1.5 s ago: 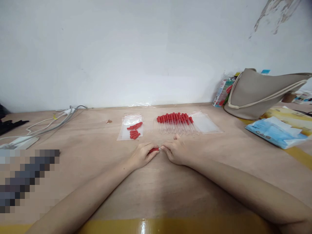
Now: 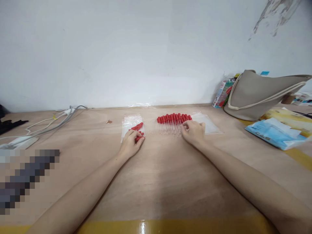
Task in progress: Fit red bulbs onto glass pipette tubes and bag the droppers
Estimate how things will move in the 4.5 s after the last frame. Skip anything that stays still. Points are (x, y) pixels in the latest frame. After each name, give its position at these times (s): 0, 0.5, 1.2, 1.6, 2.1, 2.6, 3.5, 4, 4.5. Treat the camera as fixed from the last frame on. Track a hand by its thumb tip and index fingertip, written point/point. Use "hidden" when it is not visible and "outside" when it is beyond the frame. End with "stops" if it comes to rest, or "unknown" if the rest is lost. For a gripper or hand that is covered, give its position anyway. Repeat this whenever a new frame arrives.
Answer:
red rubber bulb: (139, 138) (143, 138) (146, 140) (154, 143) (153, 144) (155, 150) (154, 146) (167, 115) hidden
glass pipette tube: hidden (154, 128) (162, 127) (165, 142) (163, 145) (164, 148) (162, 148) (170, 121) hidden
left hand: (143, 137)/(141, 137) (140, 134)/(140, 135) (148, 141)/(150, 138) (156, 146)/(158, 143) (157, 147)/(157, 145) (158, 151)/(160, 150) (154, 146)/(156, 142) (144, 139)/(144, 136) (143, 138)/(142, 138)
right hand: (183, 126)/(183, 127) (156, 126)/(158, 128) (163, 128)/(163, 128) (172, 145)/(167, 144) (168, 146)/(164, 146) (169, 147)/(165, 148) (165, 147)/(166, 150) (169, 119)/(170, 124) (161, 121)/(164, 123)

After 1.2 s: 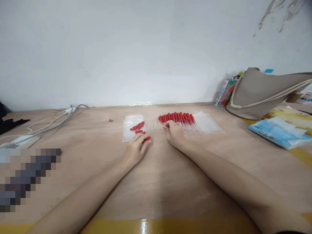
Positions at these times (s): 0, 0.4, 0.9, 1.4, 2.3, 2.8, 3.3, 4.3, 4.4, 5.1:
red rubber bulb: (147, 139) (155, 143) (155, 143) (157, 149) (156, 145) (169, 114) hidden hidden hidden hidden
glass pipette tube: (163, 126) (166, 141) (165, 145) (165, 148) (164, 147) (172, 120) hidden hidden hidden hidden
red rubber bulb: hidden (143, 136) (143, 136) (143, 136) (143, 136) (144, 137) (144, 135) (152, 143) (154, 143) (158, 149)
glass pipette tube: hidden hidden hidden hidden hidden hidden (161, 126) (174, 138) (173, 140) (166, 147)
left hand: (149, 140)/(151, 137) (157, 145)/(159, 142) (158, 146)/(159, 144) (160, 150)/(161, 150) (156, 146)/(158, 142) (145, 138)/(145, 135) (144, 138)/(144, 137) (154, 145)/(155, 142) (156, 146)/(157, 143) (159, 150)/(162, 150)
right hand: (164, 127)/(164, 127) (173, 145)/(168, 143) (170, 146)/(166, 145) (170, 146)/(167, 147) (166, 147)/(168, 149) (171, 118)/(172, 123) (162, 120)/(165, 122) (175, 141)/(171, 139) (177, 144)/(171, 139) (170, 147)/(168, 148)

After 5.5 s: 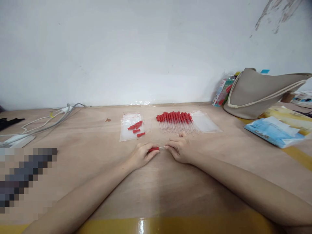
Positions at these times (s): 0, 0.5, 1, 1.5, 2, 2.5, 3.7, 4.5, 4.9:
red rubber bulb: (155, 149) (153, 148) (162, 120) (181, 115) hidden hidden hidden hidden hidden
glass pipette tube: (163, 148) (161, 148) (168, 127) (184, 121) hidden hidden hidden hidden hidden
red rubber bulb: (141, 135) (141, 135) (141, 135) (142, 135) (139, 131) (140, 133) (154, 145) (154, 149) (154, 147)
glass pipette tube: hidden hidden hidden hidden hidden (155, 125) (163, 145) (161, 148) (160, 146)
left hand: (158, 151)/(159, 149) (157, 150)/(158, 149) (144, 136)/(143, 131) (142, 135)/(143, 132) (139, 133)/(142, 130) (141, 135)/(142, 133) (157, 146)/(158, 145) stops
right hand: (167, 146)/(168, 150) (162, 146)/(166, 152) (171, 128)/(173, 134) (182, 119)/(185, 123) (153, 124)/(156, 126) (155, 123)/(157, 127) (167, 146)/(165, 148) (164, 146)/(165, 149) (162, 146)/(163, 150)

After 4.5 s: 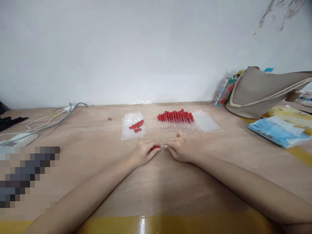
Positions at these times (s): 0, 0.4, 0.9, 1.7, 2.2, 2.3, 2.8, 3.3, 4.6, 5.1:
red rubber bulb: (156, 148) (156, 146) (178, 111) hidden hidden hidden hidden hidden hidden hidden
glass pipette tube: (163, 147) (161, 145) (181, 118) hidden hidden hidden hidden hidden hidden hidden
red rubber bulb: (137, 130) (137, 130) (137, 130) (138, 131) (138, 130) (138, 131) (153, 141) (155, 141) (156, 148) (164, 127)
glass pipette tube: hidden hidden hidden hidden (153, 126) (154, 126) (169, 140) (165, 142) (164, 147) (170, 131)
left hand: (159, 149)/(161, 148) (159, 147)/(161, 146) (141, 132)/(141, 129) (139, 132)/(141, 131) (139, 132)/(141, 131) (139, 133)/(141, 131) (154, 142)/(156, 141) (158, 144)/(159, 142) (160, 149)/(162, 149) (141, 129)/(140, 123)
right hand: (166, 145)/(167, 148) (163, 145)/(165, 149) (180, 119)/(180, 123) (171, 119)/(172, 121) (156, 123)/(158, 124) (158, 123)/(159, 123) (174, 143)/(167, 140) (171, 145)/(167, 143) (167, 146)/(168, 150) (170, 131)/(172, 137)

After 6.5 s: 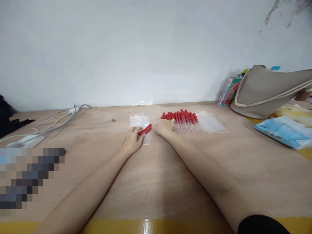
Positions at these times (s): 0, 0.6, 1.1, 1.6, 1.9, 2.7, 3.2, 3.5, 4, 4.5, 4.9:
red rubber bulb: (141, 133) (142, 131) (154, 136) (160, 141) (159, 142) (161, 148) (160, 147) (170, 127) (173, 114) hidden hidden
glass pipette tube: (155, 127) (180, 133) (176, 139) (169, 141) (168, 143) (169, 147) (168, 146) (176, 132) (176, 120) hidden hidden
left hand: (143, 134)/(144, 129) (140, 132)/(143, 129) (153, 138)/(154, 136) (160, 145)/(158, 143) (162, 145)/(161, 142) (164, 151)/(163, 149) (163, 149)/(164, 147) (148, 134)/(149, 129) (145, 134)/(149, 130) (142, 131)/(144, 128) (144, 131)/(144, 129)
right hand: (158, 125)/(159, 128) (182, 138)/(177, 134) (178, 141)/(178, 143) (174, 144)/(174, 144) (173, 146)/(173, 147) (173, 146)/(173, 148) (171, 146)/(174, 150) (178, 134)/(178, 137) (175, 117)/(176, 120) (161, 123)/(163, 125) (159, 124)/(160, 126)

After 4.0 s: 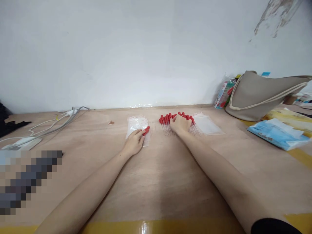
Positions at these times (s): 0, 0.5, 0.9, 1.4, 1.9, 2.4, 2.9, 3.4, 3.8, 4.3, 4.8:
red rubber bulb: (141, 133) (139, 133) (139, 133) (156, 144) (160, 146) (163, 151) (161, 152) (161, 143) (179, 115) hidden hidden
glass pipette tube: hidden (157, 128) (153, 130) (177, 142) (168, 147) (169, 150) (167, 152) (168, 145) (183, 121) hidden hidden
left hand: (144, 136)/(147, 132) (140, 133)/(143, 130) (142, 133)/(142, 131) (157, 145)/(158, 142) (162, 149)/(163, 147) (164, 153)/(166, 154) (164, 154)/(165, 154) (157, 145)/(158, 139) (146, 137)/(149, 133) (146, 137)/(146, 138) (142, 135)/(144, 128)
right hand: (172, 119)/(173, 122) (159, 125)/(161, 128) (157, 127)/(158, 128) (179, 144)/(175, 142) (174, 149)/(174, 150) (174, 149)/(172, 151) (171, 150)/(170, 153) (170, 145)/(170, 147) (179, 120)/(180, 124) (174, 120)/(176, 122) (150, 126)/(154, 129)

